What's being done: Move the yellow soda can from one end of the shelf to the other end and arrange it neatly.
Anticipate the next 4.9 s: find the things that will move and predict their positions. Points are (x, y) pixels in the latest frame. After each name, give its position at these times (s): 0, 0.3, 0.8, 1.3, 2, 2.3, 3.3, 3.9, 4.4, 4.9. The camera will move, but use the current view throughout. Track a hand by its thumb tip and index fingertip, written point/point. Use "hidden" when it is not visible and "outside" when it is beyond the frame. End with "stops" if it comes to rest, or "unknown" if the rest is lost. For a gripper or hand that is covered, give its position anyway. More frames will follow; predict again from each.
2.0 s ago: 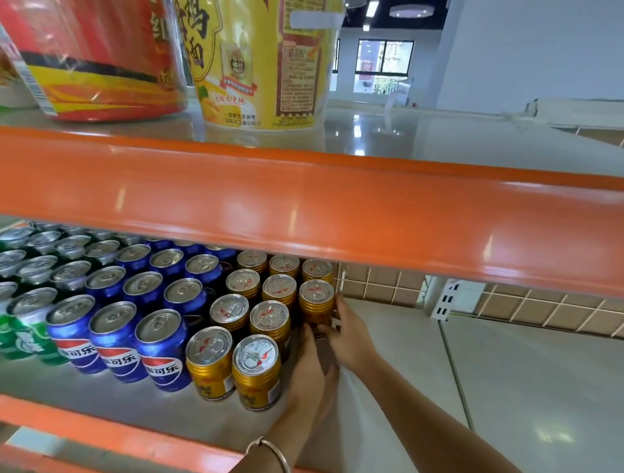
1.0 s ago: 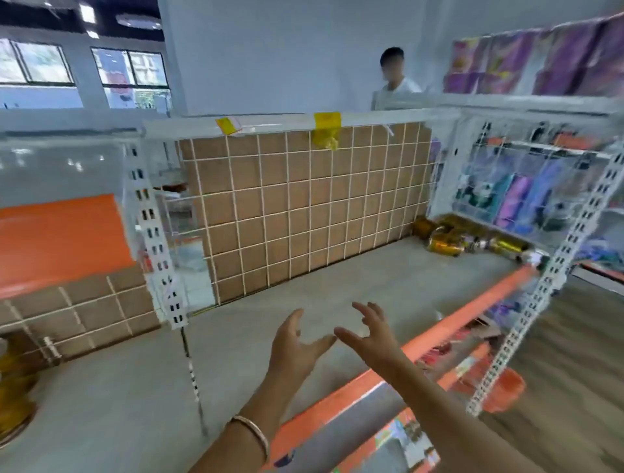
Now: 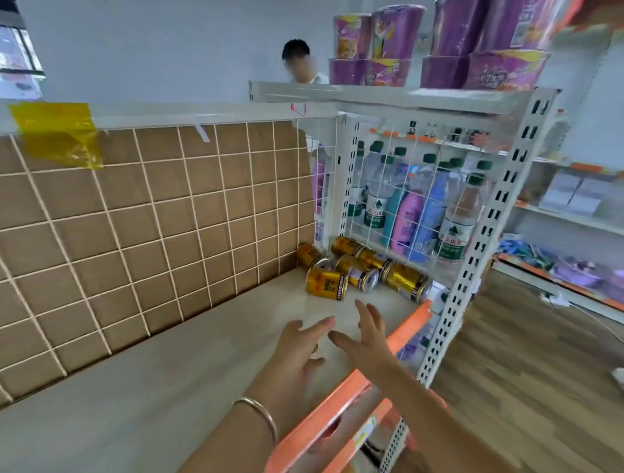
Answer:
yellow soda can: (327, 283) (327, 283) (327, 284) (318, 290) (317, 290) (312, 293) (295, 294) (114, 446) outside hidden
yellow soda can: (357, 272) (357, 272) (350, 267) (346, 281) (341, 283) (337, 283) (326, 276) (175, 388) outside hidden
left hand: (336, 314)/(303, 318) (344, 285)/(328, 296) (338, 270)/(329, 283) (319, 274)/(305, 293) (321, 281)/(310, 291) (321, 282)/(304, 293) (304, 286)/(288, 290) (123, 445)/(103, 436) outside unknown
right hand: (329, 331)/(354, 298) (340, 293)/(356, 265) (349, 274)/(356, 255) (342, 269)/(346, 272) (336, 274)/(337, 279) (330, 277)/(334, 280) (322, 276)/(320, 274) (180, 389)/(161, 377) outside unknown

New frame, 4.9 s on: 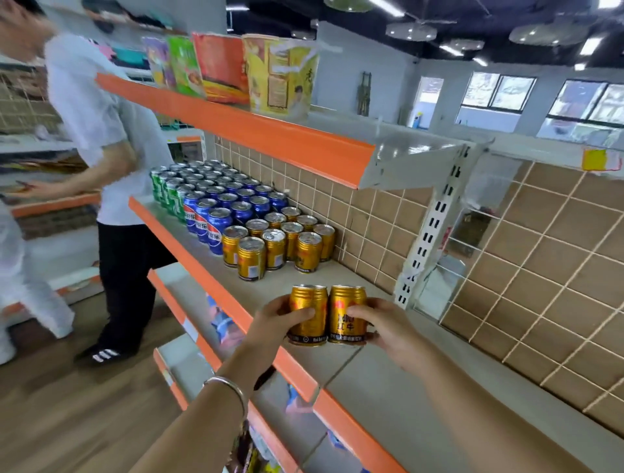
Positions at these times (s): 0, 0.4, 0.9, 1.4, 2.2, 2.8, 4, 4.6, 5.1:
yellow soda can: (308, 315) (280, 282) (258, 271) (260, 273) (263, 266) (264, 265) (262, 263) hidden hidden
yellow soda can: (347, 315) (313, 284) (286, 256) (289, 254) (289, 252) (289, 252) (289, 252) hidden hidden
left hand: (316, 314)/(311, 299) (289, 288)/(285, 271) (265, 289)/(260, 262) (267, 290)/(266, 268) (252, 291)/(255, 273) (246, 290)/(258, 275) (352, 362)/(373, 326) outside outside
right hand: (345, 311)/(346, 305) (305, 281)/(314, 281) (279, 265)/(290, 249) (282, 263)/(302, 247) (265, 277)/(284, 260) (262, 281)/(282, 256) (354, 352)/(379, 341) outside outside

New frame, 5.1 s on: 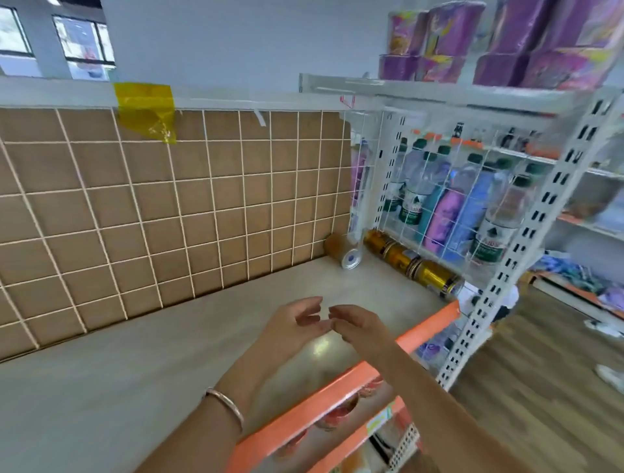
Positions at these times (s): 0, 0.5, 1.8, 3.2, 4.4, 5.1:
yellow soda can: (342, 251) (342, 251) (346, 254) (320, 266) (193, 413) outside
yellow soda can: (379, 242) (379, 242) (361, 246) (350, 247) (242, 364) outside
left hand: (333, 323)/(323, 298) (344, 265)/(345, 266) (355, 236)/(343, 252) (322, 259)/(321, 266) (215, 399)/(181, 405) outside
right hand: (331, 323)/(328, 311) (365, 266)/(361, 259) (357, 246)/(365, 245) (349, 238)/(336, 248) (240, 353)/(226, 364) outside

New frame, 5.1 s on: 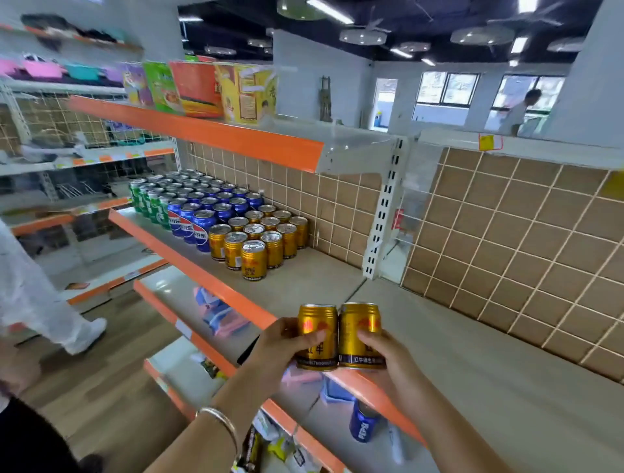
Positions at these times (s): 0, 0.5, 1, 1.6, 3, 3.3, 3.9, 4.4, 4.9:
yellow soda can: (317, 336) (275, 303) (283, 269) (287, 267) (294, 260) (296, 251) (302, 245) stops
yellow soda can: (361, 335) (308, 301) (311, 269) (315, 248) (311, 230) stops
left hand: (326, 340)/(321, 334) (282, 307)/(274, 296) (295, 273)/(286, 261) (293, 278)/(281, 256) (295, 273)/(286, 255) (292, 273)/(286, 252) unknown
right hand: (354, 335)/(346, 331) (300, 301)/(308, 300) (296, 272)/(319, 265) (303, 257)/(322, 248) (286, 272)/(300, 254) (294, 261)/(308, 246) (289, 249)/(315, 244) (309, 265)/(322, 259) (363, 310)/(385, 301)

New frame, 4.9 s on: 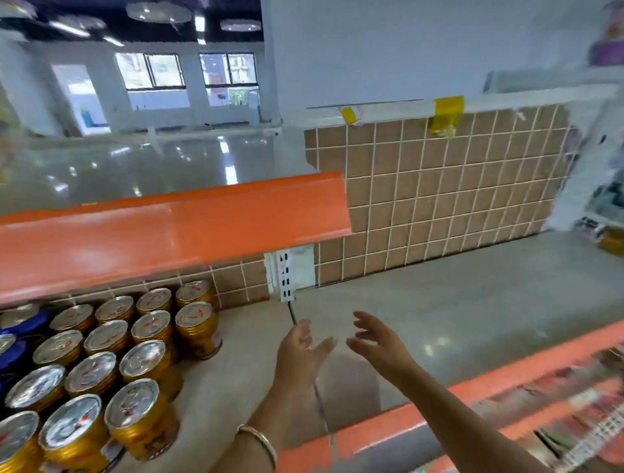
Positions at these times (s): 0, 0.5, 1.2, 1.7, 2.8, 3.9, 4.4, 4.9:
yellow soda can: hidden outside outside outside (600, 254) (604, 260) (614, 251) (596, 248)
yellow soda can: (612, 240) (612, 240) (612, 240) (612, 240) (612, 240) (609, 255) (616, 261) (585, 258)
left hand: (337, 339)/(310, 318) (538, 321)/(483, 296) outside/(610, 278) outside/(621, 274) (582, 251)/(591, 253) (611, 248)/(581, 266) (618, 252)/(605, 259) (606, 241)/(578, 252)
right hand: (348, 341)/(353, 314) (545, 325)/(552, 292) outside outside (613, 262)/(598, 258) (608, 249)/(607, 246) (617, 248)/(611, 257) (593, 247)/(568, 255)

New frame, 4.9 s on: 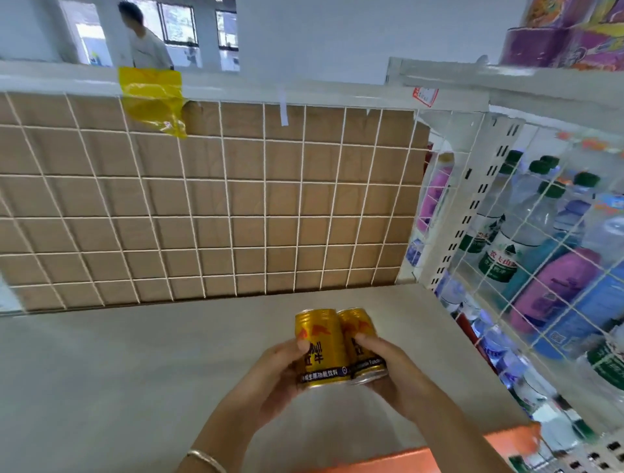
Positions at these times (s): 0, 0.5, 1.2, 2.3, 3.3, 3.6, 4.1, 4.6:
yellow soda can: (322, 347) (186, 457) hidden hidden outside outside outside outside
yellow soda can: (362, 344) (263, 381) outside outside outside outside outside outside
left hand: (320, 344)/(331, 340) (201, 430)/(220, 402) outside outside outside outside outside outside
right hand: (351, 337)/(339, 336) (253, 386)/(248, 378) outside outside outside outside outside outside

